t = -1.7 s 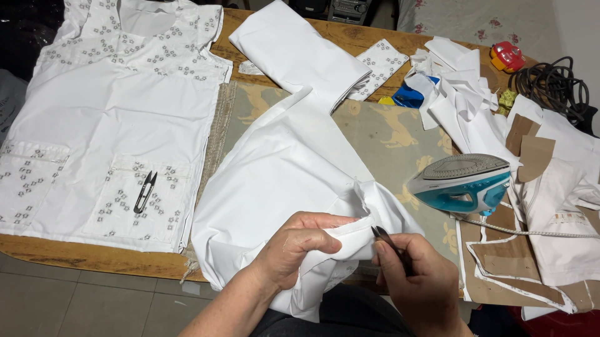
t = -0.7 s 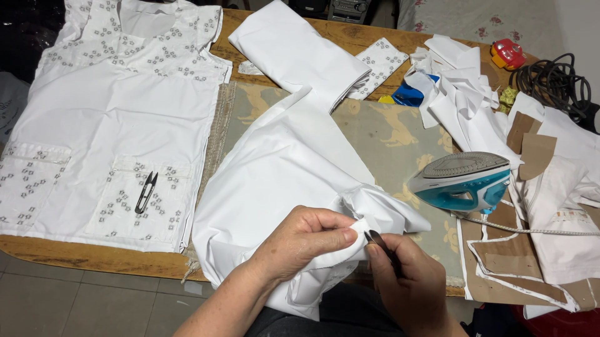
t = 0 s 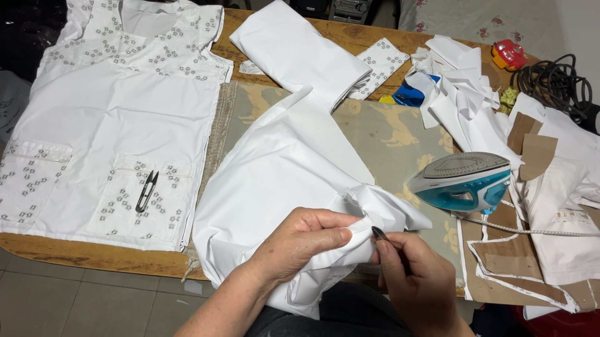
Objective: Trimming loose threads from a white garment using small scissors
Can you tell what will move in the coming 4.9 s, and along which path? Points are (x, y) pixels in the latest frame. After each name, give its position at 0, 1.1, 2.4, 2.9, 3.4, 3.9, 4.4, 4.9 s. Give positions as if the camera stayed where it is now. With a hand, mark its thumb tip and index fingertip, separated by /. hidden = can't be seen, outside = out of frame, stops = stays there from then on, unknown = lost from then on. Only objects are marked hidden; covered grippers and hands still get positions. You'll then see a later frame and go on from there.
small black thread snips: (393, 248) (382, 255) (390, 257) (399, 253) (398, 251) (392, 255) (398, 249) (398, 251)
left hand: (351, 237)/(372, 227) (358, 241)/(362, 238) (359, 243)/(361, 233) (357, 235)/(369, 232) (360, 238)/(373, 233) (365, 238)/(367, 237) (359, 236)/(375, 232) (361, 241)/(378, 235)
right hand: (383, 245)/(377, 247) (373, 254)/(372, 248) (378, 253)/(381, 245) (395, 251)/(382, 242) (388, 249)/(389, 245) (380, 252)/(382, 244) (394, 248)/(385, 238) (387, 248)/(389, 244)

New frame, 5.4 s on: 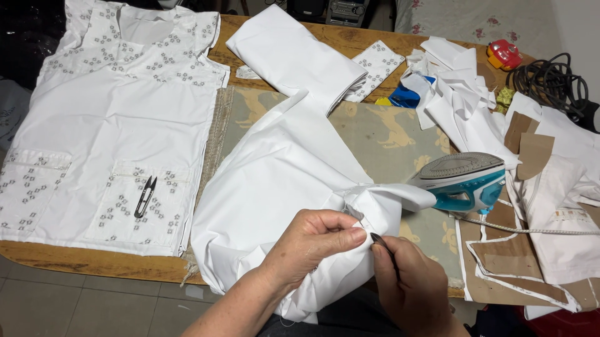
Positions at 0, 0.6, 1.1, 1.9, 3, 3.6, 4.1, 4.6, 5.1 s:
right hand: (379, 251)/(378, 242) (387, 248)/(388, 243) (385, 247)/(387, 243) (390, 250)/(383, 244) (377, 252)/(379, 243) (388, 249)/(388, 244) (387, 247)/(388, 243) (378, 252)/(380, 245) (392, 248)/(384, 240)

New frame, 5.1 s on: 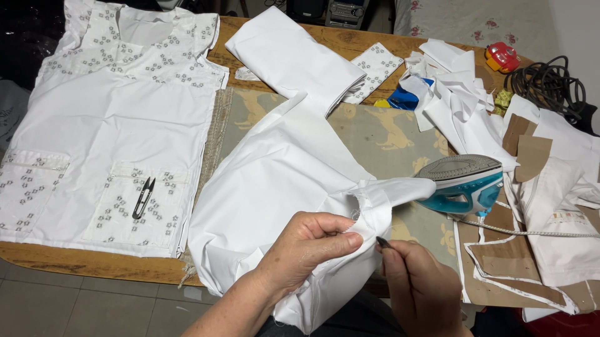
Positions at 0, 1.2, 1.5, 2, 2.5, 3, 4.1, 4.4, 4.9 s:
left hand: (361, 238)/(370, 241) (370, 249)/(370, 243) (367, 249)/(374, 241) (365, 253)/(376, 242) (363, 253)/(373, 242) (359, 255)/(373, 243) (369, 251)/(370, 246) (366, 252)/(326, 252) (365, 252)/(347, 259)

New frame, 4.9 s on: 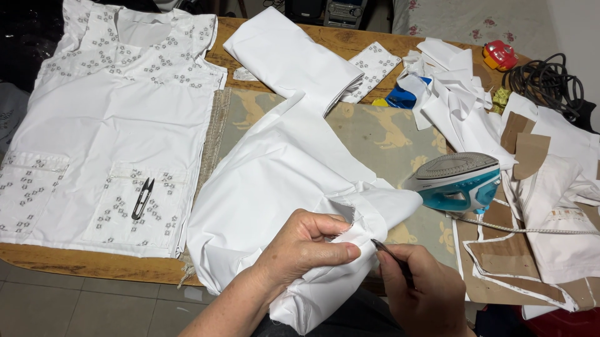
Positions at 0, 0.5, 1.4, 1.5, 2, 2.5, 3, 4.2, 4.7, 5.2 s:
left hand: (359, 251)/(342, 258) (360, 253)/(345, 258) (350, 256)/(365, 248) (351, 258)/(366, 249) (354, 260)/(368, 252) (359, 262)/(363, 258) (367, 257)/(328, 257) (365, 256)/(347, 264) (364, 259)/(357, 266) (368, 260)/(353, 266)
right hand: (385, 258)/(388, 250) (385, 258)/(388, 250) (389, 255)/(389, 249) (389, 257)/(390, 250) (390, 257)/(393, 251) (385, 259)/(387, 251) (401, 261)/(389, 251) (398, 266)/(387, 255) (389, 263)/(394, 255) (386, 265)/(387, 256)

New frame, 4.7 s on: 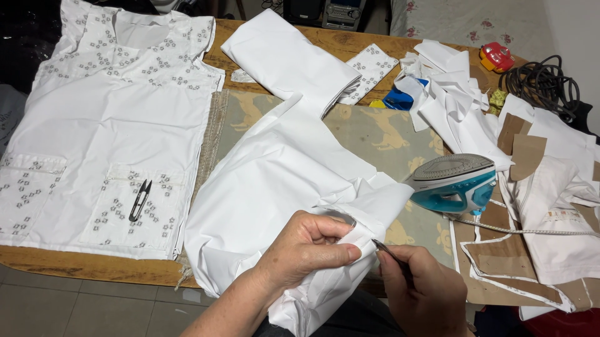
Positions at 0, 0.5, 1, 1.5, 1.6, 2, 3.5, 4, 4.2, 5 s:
left hand: (359, 253)/(353, 259) (364, 253)/(349, 260) (359, 254)/(372, 242) (357, 257)/(373, 242) (356, 257)/(373, 243) (357, 257)/(370, 253) (367, 253)/(357, 256) (361, 248)/(359, 254) (360, 250)/(355, 256) (359, 255)/(365, 256)
right hand: (385, 258)/(390, 250) (382, 260)/(383, 251) (397, 255)/(386, 248) (385, 256)/(389, 250) (385, 256)/(389, 249) (383, 256)/(382, 251) (382, 253)/(382, 246) (397, 251)/(384, 248) (393, 252)/(391, 246) (384, 252)/(389, 245)

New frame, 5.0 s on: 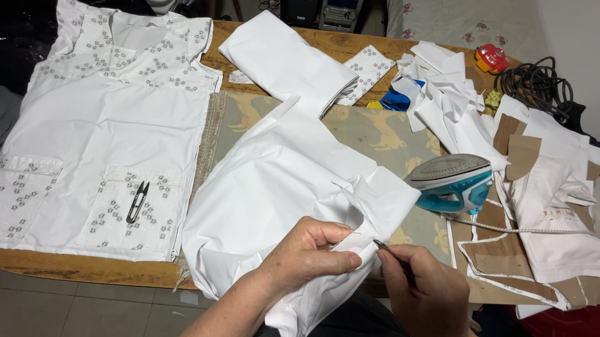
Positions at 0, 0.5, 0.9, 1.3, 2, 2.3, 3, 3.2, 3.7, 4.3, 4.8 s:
plain white garment: (287, 212) (287, 211) (289, 211) (289, 212) (301, 217) (297, 223) (292, 223) (289, 225) (295, 221) (294, 225) (296, 229)
small black thread snips: (397, 259) (391, 260) (400, 258) (401, 259) (422, 286) (421, 282) (417, 270) (421, 272) (426, 273) (427, 276) (429, 268)
left hand: (360, 261)/(366, 261) (368, 245)/(341, 262) (364, 249)/(376, 247) (365, 254)/(377, 254) (382, 283)/(390, 288) (393, 258)/(340, 273) (378, 256)/(379, 263) (382, 255)/(346, 277) (386, 254)/(386, 267) (390, 254)/(386, 267) (392, 255)/(394, 259)
right hand: (385, 256)/(389, 250) (380, 260)/(383, 253) (394, 256)/(389, 249) (390, 257)/(393, 251) (411, 280)/(408, 269) (408, 275)/(410, 271) (417, 271)/(403, 257) (410, 268)/(407, 262) (411, 266)/(413, 263) (410, 270)/(410, 265) (426, 270)/(413, 257)

